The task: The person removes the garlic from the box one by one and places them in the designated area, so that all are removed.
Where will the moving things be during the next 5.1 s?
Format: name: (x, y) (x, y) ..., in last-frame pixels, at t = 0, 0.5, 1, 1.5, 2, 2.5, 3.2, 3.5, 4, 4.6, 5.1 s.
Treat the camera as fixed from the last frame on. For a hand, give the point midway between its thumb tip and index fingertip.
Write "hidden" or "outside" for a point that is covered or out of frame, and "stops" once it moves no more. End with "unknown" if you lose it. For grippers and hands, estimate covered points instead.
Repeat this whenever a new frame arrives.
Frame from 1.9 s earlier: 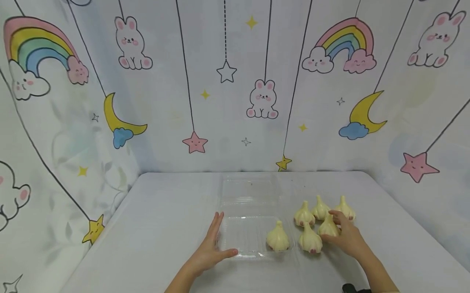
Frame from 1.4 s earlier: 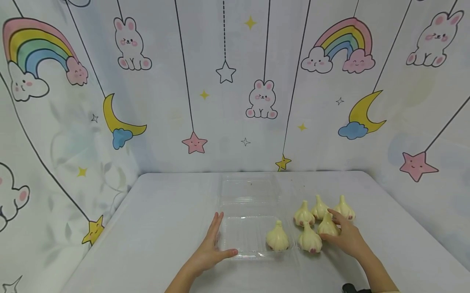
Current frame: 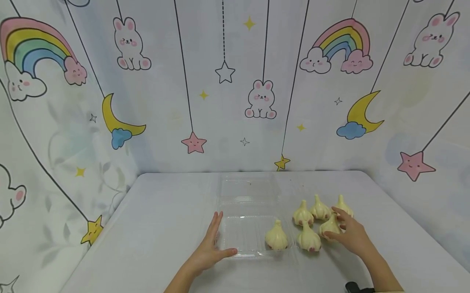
garlic bulb: (276, 238) (276, 238) (276, 238) (276, 238) (276, 238) (276, 238) (276, 238) (276, 238) (272, 237) (264, 237) (265, 232)
right hand: (331, 222) (325, 221) (327, 221) (326, 219) (316, 215) (299, 217) (278, 223) (272, 226) (264, 230) (259, 232) (261, 227)

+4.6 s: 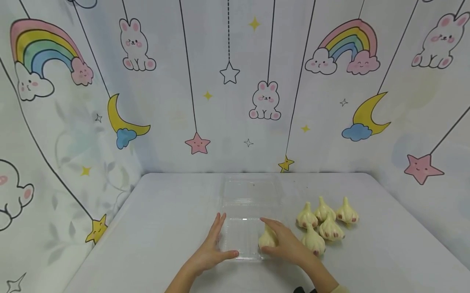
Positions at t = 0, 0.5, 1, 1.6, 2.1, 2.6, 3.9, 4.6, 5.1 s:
garlic bulb: (268, 239) (269, 235) (277, 230) (292, 223) (308, 220) (324, 219) (352, 221) (356, 228) (354, 229)
right hand: (262, 234) (265, 229) (272, 225) (289, 218) (307, 216) (322, 214) (352, 217) (355, 225) (353, 227)

